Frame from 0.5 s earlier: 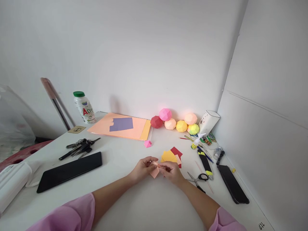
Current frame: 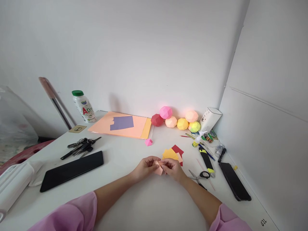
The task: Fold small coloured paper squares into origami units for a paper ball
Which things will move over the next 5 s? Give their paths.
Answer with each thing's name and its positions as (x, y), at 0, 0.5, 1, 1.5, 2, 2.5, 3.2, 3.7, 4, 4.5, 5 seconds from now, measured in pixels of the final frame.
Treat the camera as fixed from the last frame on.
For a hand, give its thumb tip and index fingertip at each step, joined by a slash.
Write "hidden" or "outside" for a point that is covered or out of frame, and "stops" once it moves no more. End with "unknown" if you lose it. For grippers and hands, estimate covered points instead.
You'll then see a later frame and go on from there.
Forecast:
left hand: (159, 165)/(161, 162) (159, 165)/(161, 163) (159, 164)/(160, 163) (160, 164)/(159, 168) (159, 164)/(158, 168) (160, 167)/(158, 170) (160, 165)/(150, 172) (158, 163)/(157, 173) (158, 161)/(154, 169) (157, 161)/(160, 165) (160, 165)/(158, 155)
right hand: (162, 166)/(160, 164) (162, 165)/(159, 164) (160, 167)/(158, 164) (160, 166)/(159, 165) (160, 166)/(159, 168) (161, 168)/(163, 171) (161, 169)/(164, 174) (164, 164)/(163, 169) (164, 168)/(159, 172) (162, 167)/(160, 168) (162, 165)/(161, 161)

